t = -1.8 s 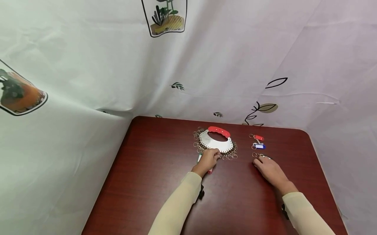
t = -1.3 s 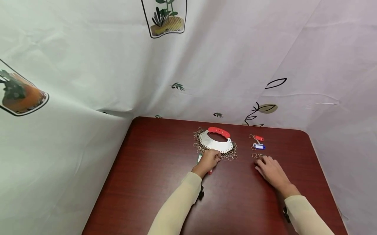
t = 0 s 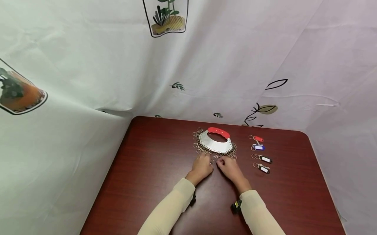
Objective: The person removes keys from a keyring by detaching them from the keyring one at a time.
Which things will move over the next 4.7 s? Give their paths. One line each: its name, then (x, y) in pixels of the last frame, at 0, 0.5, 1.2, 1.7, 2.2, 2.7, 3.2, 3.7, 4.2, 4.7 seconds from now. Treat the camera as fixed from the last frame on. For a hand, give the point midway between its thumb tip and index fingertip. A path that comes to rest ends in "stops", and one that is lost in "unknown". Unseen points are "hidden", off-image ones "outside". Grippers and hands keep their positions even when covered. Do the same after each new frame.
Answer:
left hand: (207, 165) (209, 165) (211, 159) stops

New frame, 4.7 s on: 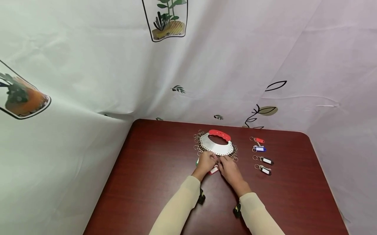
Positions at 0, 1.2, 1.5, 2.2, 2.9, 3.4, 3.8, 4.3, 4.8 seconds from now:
key with red tag and white label: (214, 169) (218, 171) (218, 171) (218, 171) (219, 170) (219, 169) (220, 170) (220, 170) (222, 166)

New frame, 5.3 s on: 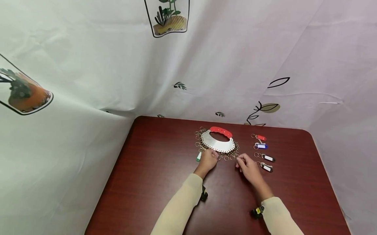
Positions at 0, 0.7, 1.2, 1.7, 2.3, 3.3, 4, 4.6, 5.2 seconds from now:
key with red tag and white label: (240, 167) hidden hidden hidden (267, 178) stops
left hand: (215, 159) (216, 159) (218, 160) (197, 150) (198, 156) (200, 154) (203, 154) stops
right hand: (237, 161) (258, 175) (261, 172) (256, 161) (223, 155) (208, 158) (207, 156) (208, 155) (211, 156)

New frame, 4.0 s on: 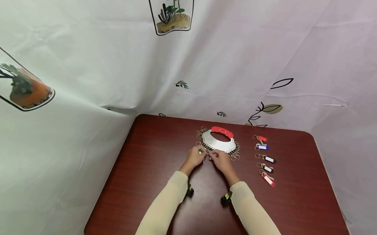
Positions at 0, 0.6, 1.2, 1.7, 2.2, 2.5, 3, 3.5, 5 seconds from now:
key with green tag: (202, 154) (202, 154) (206, 156) (208, 160) (208, 160) (210, 159) (211, 159) (214, 160) (213, 162)
left hand: (204, 154) (204, 153) (204, 153) (206, 155) (208, 155) (210, 154) stops

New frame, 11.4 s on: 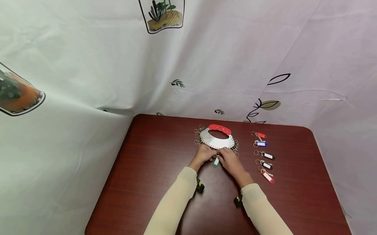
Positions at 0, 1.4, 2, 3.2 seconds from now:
key with green tag: (216, 161) (217, 161) (224, 160) hidden
left hand: (212, 156) (212, 156) (211, 156) (200, 160)
right hand: (216, 156) (219, 153) (227, 153) (250, 174)

